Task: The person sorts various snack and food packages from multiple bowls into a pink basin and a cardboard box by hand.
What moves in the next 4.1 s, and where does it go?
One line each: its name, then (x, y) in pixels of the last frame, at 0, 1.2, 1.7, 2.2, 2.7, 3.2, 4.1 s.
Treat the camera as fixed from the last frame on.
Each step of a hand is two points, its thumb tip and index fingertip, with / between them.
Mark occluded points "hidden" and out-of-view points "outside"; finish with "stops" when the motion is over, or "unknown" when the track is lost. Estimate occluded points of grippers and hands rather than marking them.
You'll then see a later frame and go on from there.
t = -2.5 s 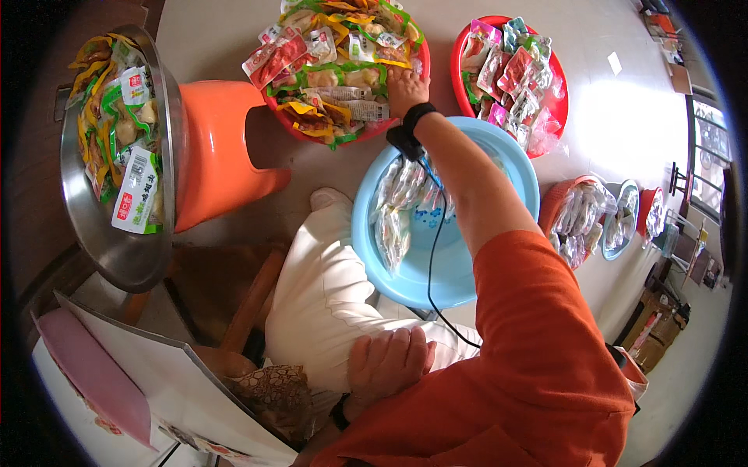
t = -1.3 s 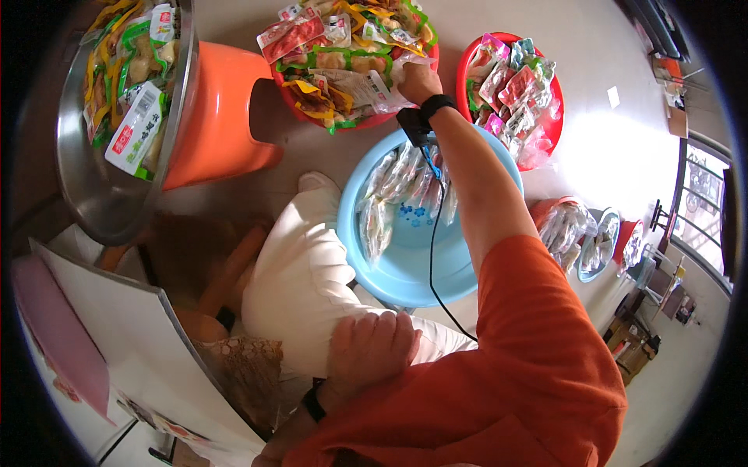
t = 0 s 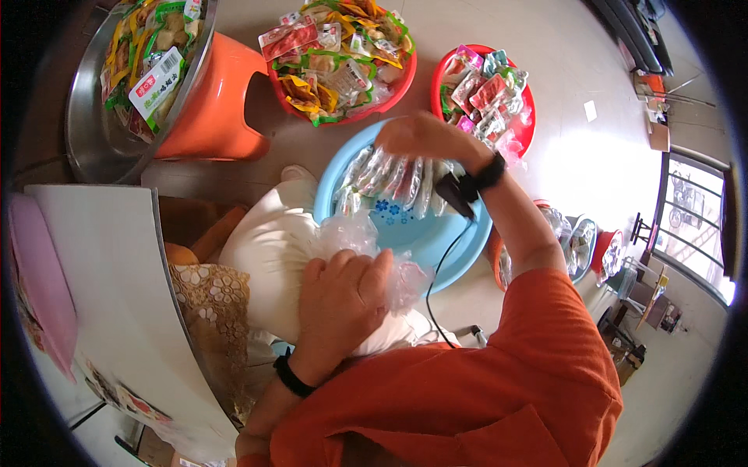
clear plastic bag with red seal: (368, 255) (367, 239) (367, 235) (370, 243) (430, 275) (370, 392) outside
clear plastic bag: hidden hidden hidden (386, 90) (405, 86) (458, 60) outside
left hand: (378, 294)/(386, 251) (386, 271)/(395, 248) (389, 269)/(394, 246) (391, 281)/(396, 254) (383, 287)/(391, 242) (378, 281)/(378, 241) outside
right hand: (395, 161)/(386, 147) (379, 110)/(381, 91) (382, 89)/(390, 76) (391, 87)/(391, 80) (425, 94)/(429, 86) (479, 88)/(491, 67) outside

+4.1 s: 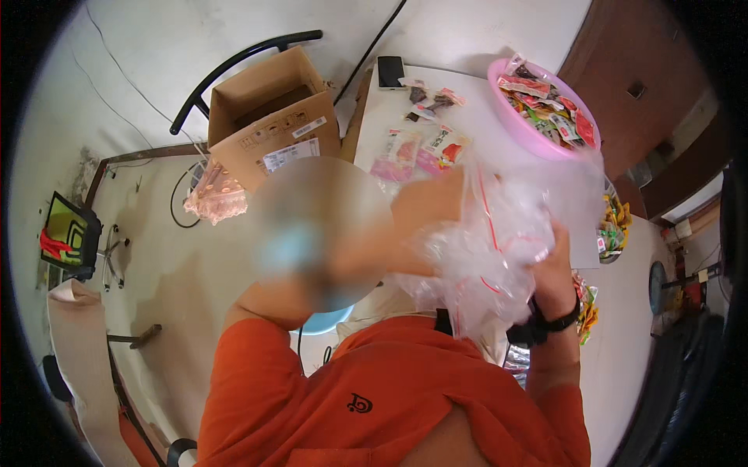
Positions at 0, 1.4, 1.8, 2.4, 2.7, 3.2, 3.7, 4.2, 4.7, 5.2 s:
large blue basin of bagged snacks: (510, 364) (510, 364) (507, 374) (503, 375) (509, 376) (527, 370) stops
left hand: (463, 264)/(483, 203) (277, 33)/(277, 21) unknown
right hand: (507, 252)/(519, 205) (557, 442)/(557, 443) (504, 423)/(505, 425) (482, 427)/(495, 427) (479, 426)/(492, 426) (494, 418)/(495, 427) (528, 415)/(519, 414) (534, 410)/(534, 414) (522, 405)/(532, 423) (525, 401)/(523, 404)

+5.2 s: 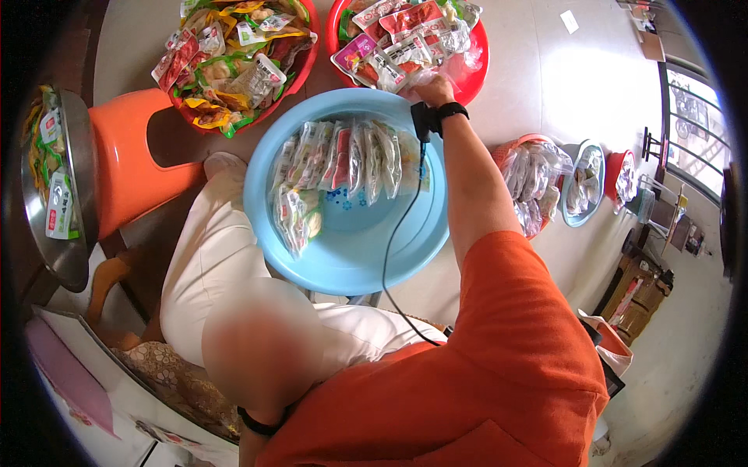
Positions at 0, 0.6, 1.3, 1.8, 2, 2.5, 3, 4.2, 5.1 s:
crumpled clear plastic bag: (450, 70) (429, 138) outside outside outside (224, 458) hidden hidden hidden
left hand: (282, 326)/(268, 311) (290, 313)/(241, 294) outside outside outside (249, 456)/(245, 454) (240, 438)/(237, 437) (158, 437)/(130, 425) outside
right hand: (411, 87)/(418, 82) (446, 135)/(438, 115) outside (218, 371)/(192, 353) (247, 299)/(224, 277) (315, 237)/(312, 209) (337, 242)/(335, 218) (416, 191)/(422, 176) outside

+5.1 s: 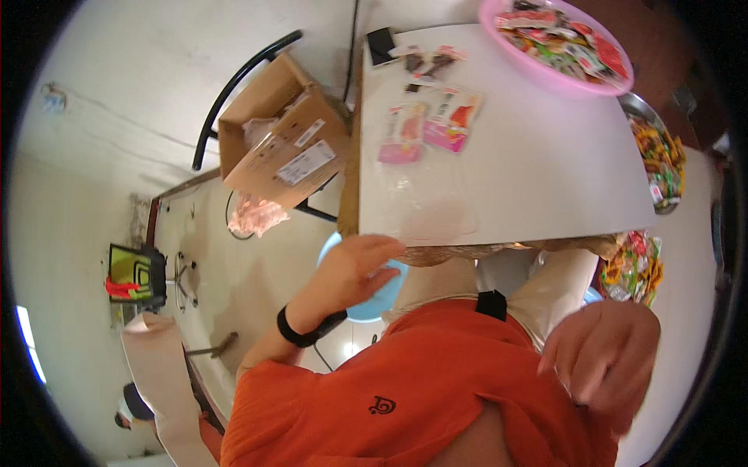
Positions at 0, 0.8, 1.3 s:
left hand: (389, 272)/(396, 249) (247, 145)/(257, 137) (227, 131)/(225, 128)
right hand: (608, 429)/(588, 405) (591, 371)/(467, 410) (601, 315)/(467, 370)

